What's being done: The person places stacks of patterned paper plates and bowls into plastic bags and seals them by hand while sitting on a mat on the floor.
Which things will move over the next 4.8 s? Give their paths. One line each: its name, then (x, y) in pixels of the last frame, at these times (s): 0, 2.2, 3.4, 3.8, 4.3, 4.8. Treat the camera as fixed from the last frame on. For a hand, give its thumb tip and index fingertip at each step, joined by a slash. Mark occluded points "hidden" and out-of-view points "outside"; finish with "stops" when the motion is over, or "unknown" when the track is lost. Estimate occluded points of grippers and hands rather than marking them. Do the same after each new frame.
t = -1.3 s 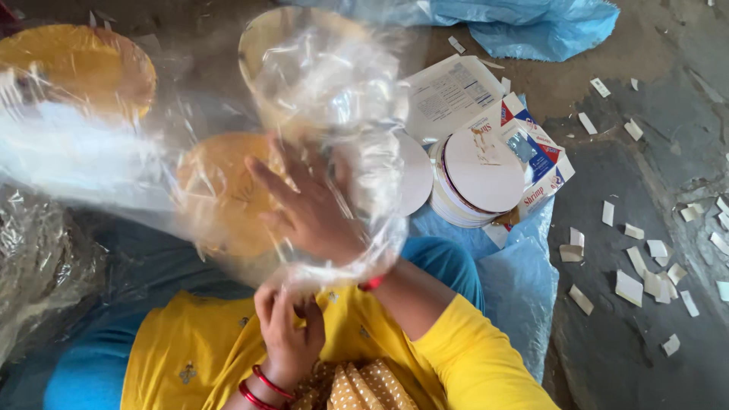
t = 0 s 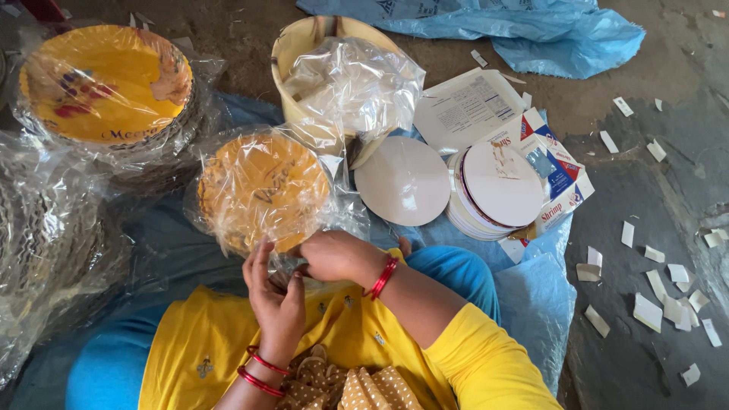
stack of yellow paper plates: (263, 191) (252, 213) (343, 274) (390, 277) (351, 306) (360, 356)
clear plastic bag: (285, 203) (255, 223) (351, 272) (378, 278) (360, 298) (360, 355)
left hand: (296, 277)/(269, 238) (275, 278)/(255, 249) (250, 332)/(228, 299) (212, 320)/(206, 314) (199, 189)/(190, 189) (371, 321)/(375, 318)
right hand: (307, 270)/(296, 252) outside (438, 241)/(431, 237) (498, 235)/(501, 243) (506, 272)/(499, 273) (371, 270)/(380, 270)

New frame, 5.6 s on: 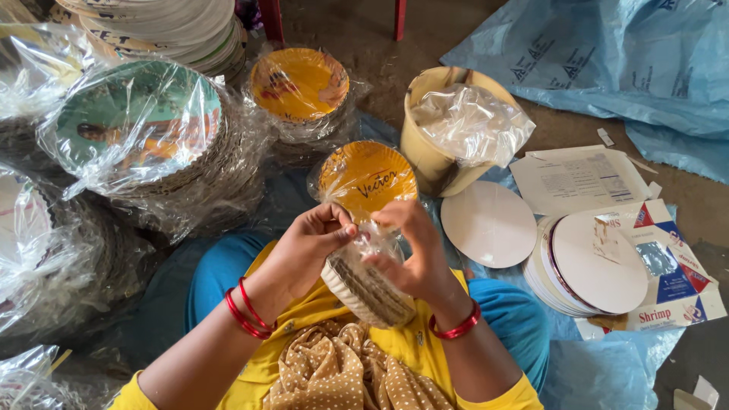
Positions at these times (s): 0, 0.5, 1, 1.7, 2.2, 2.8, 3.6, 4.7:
stack of yellow paper plates: (368, 287) (356, 274) (367, 282) (391, 266) (375, 246) (394, 243) (404, 237) (397, 236)
clear plastic bag: (368, 276) (351, 263) (360, 268) (394, 259) (378, 239) (393, 235) (401, 232) (394, 231)
left hand: (354, 230)/(349, 230) (288, 243)/(290, 236) (373, 260)/(376, 259) (381, 234)/(379, 238) (372, 224)/(374, 230) (365, 193)/(370, 192) (372, 206)/(378, 207) (369, 205)/(378, 203)
right hand: (374, 242)/(379, 219) (380, 223)/(382, 222) (375, 239)/(375, 239) (395, 230)/(391, 222) (372, 244)/(383, 213) (392, 199)/(393, 184) (388, 202)/(389, 194) (383, 194)/(385, 191)

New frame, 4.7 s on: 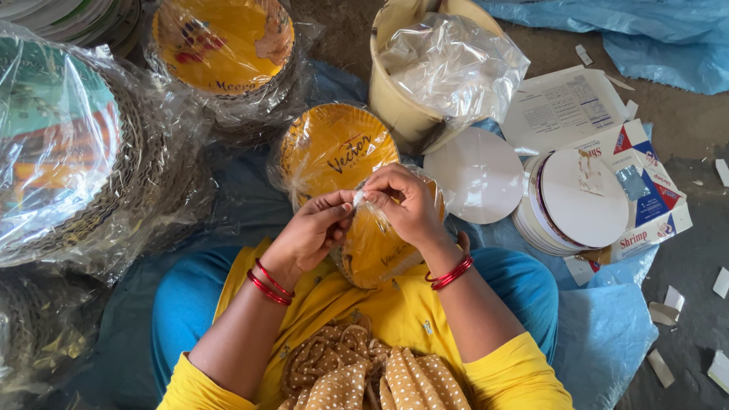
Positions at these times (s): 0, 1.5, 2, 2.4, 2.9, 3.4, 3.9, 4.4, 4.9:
stack of yellow paper plates: (385, 233) (351, 204) (333, 163) stops
clear plastic bag: (382, 228) (346, 197) (329, 163) (335, 164) stops
clear plastic bag: hidden hidden hidden hidden (458, 74) (469, 57) (488, 61) (564, 72) (372, 168)
left hand: (349, 206)/(360, 202) (307, 196)/(288, 165) (274, 173)/(260, 149) (289, 170)/(254, 140) (299, 179)/(291, 162) (358, 179)/(359, 167) (419, 101)/(421, 93) (298, 164)/(299, 163) (363, 204)/(346, 174)
right hand: (367, 196)/(369, 192) (319, 234)/(328, 193) (377, 181)/(380, 153) (476, 114)/(480, 107) (444, 119)/(445, 115) (480, 100)/(499, 102) (515, 89)/(527, 94) (650, 110)/(635, 97) (420, 259)/(392, 235)

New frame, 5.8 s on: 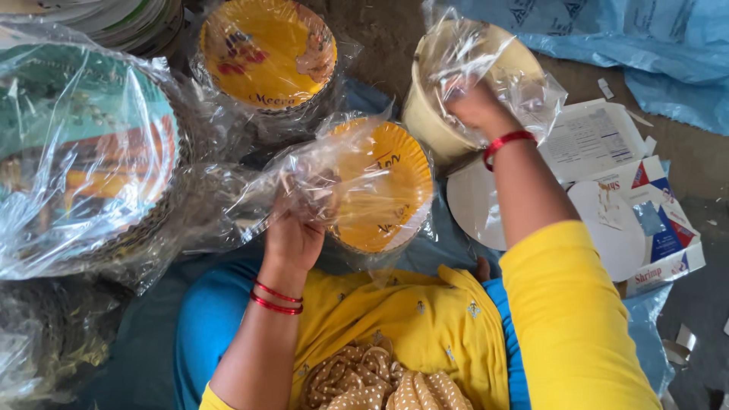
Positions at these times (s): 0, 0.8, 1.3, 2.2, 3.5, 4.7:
clear plastic bag: (285, 182) (375, 209) (471, 219) (519, 201) (535, 217) (485, 208)
left hand: (284, 180)/(302, 161) (370, 240)/(369, 213) (363, 255)/(363, 243) (402, 250)/(382, 222) (390, 226)/(391, 227) (352, 204)/(354, 203)
right hand: (448, 104)/(460, 85) (414, 231)/(438, 169) (636, 158)/(641, 167) (644, 157)/(642, 172) (706, 176)/(700, 187) (616, 168)/(641, 158)

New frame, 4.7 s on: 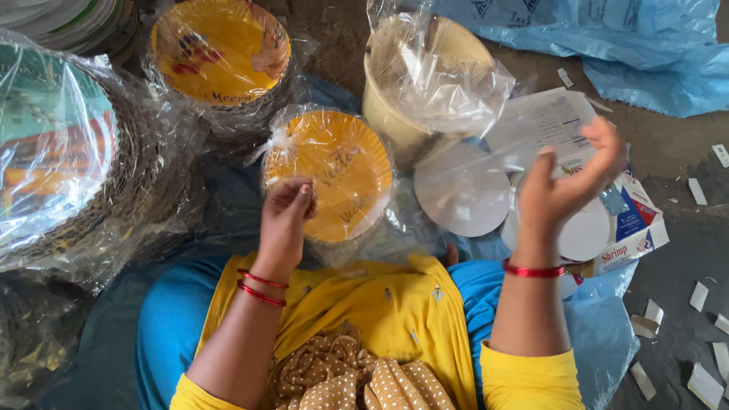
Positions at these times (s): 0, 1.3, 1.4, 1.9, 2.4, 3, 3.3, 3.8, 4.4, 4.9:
clear plastic bag: (439, 188) (377, 228) (376, 227) (375, 217) (379, 222) (371, 205) (363, 204) (400, 181) (366, 207) (374, 193)
left hand: (314, 191)/(315, 189) (364, 228)/(362, 231) (364, 226)/(360, 231) (359, 216)/(355, 229) (340, 207)/(357, 229) (361, 215)/(354, 232) (350, 215)/(331, 230) (330, 212)/(317, 217) (315, 197)/(321, 191) (380, 288)/(410, 259)
right hand: (556, 142)/(576, 131) (406, 174)/(405, 170) (407, 174)/(406, 170) (401, 178)/(403, 175) (405, 181)/(406, 176) (347, 250)/(357, 226) (375, 217)/(386, 222) (468, 154)/(471, 151) (417, 197)/(417, 186) (376, 196)/(379, 149)

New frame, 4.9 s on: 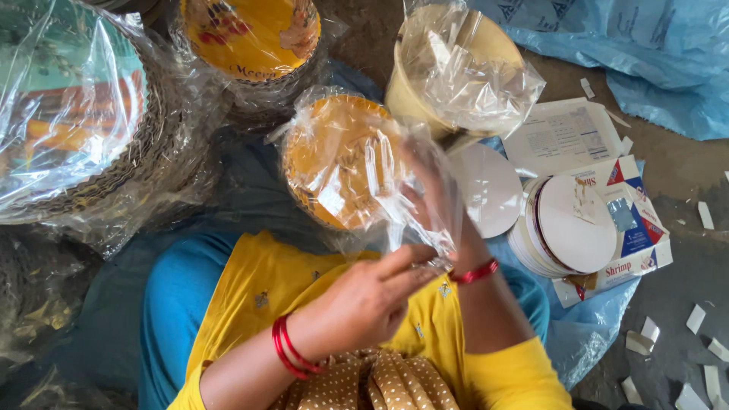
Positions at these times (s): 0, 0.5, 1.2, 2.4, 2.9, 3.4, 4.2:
clear plastic bag: (393, 188) (403, 190) (406, 199) (462, 238) (569, 237) (407, 211) (454, 197)
left hand: (394, 283)/(428, 256) (353, 225)/(374, 195) (403, 276)/(444, 244) (345, 198)/(343, 194) (368, 220)/(368, 200) (298, 188)/(301, 202) (442, 328)/(466, 308)
right hand: (392, 191)/(400, 144) (414, 200)/(437, 149) (392, 191)/(393, 143) (516, 173)/(407, 148) (610, 213)/(607, 122) (488, 186)/(437, 154) (465, 131)/(533, 100)

